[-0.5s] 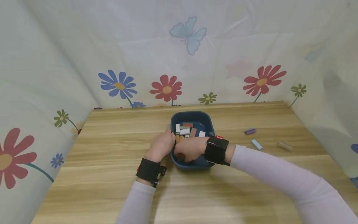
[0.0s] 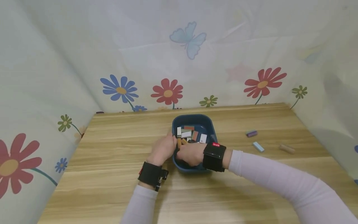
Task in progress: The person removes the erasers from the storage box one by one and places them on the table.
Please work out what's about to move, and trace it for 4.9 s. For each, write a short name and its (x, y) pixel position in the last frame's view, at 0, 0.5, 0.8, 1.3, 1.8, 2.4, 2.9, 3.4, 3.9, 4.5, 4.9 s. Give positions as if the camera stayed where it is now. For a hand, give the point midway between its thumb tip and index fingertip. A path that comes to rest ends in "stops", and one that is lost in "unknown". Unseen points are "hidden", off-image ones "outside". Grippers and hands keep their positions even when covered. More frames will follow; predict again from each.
brown and green eraser: (184, 152) (187, 143) (216, 122) (249, 113) (272, 129) (266, 135) (268, 138) (270, 142) stops
right hand: (189, 160) (198, 149) (218, 129) (247, 119) (269, 133) (263, 136) (253, 127) (214, 137) (197, 147) (195, 153) (196, 154)

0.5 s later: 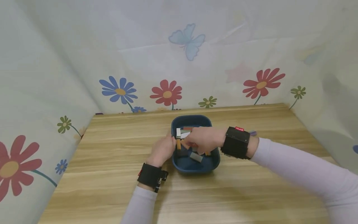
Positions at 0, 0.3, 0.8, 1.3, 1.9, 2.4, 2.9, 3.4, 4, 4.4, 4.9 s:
brown and green eraser: (186, 144) (215, 123) (248, 114) (270, 129) (265, 135) (267, 139) (269, 143) stops
gray eraser: (196, 157) (196, 157) (196, 157) (196, 157) (196, 157) (196, 157) (196, 157) (196, 157) (194, 157) (194, 157) (226, 138)
right hand: (197, 149) (216, 130) (245, 120) (268, 133) (262, 137) (252, 128) (213, 138) (196, 147) (194, 154) (195, 154) (223, 137)

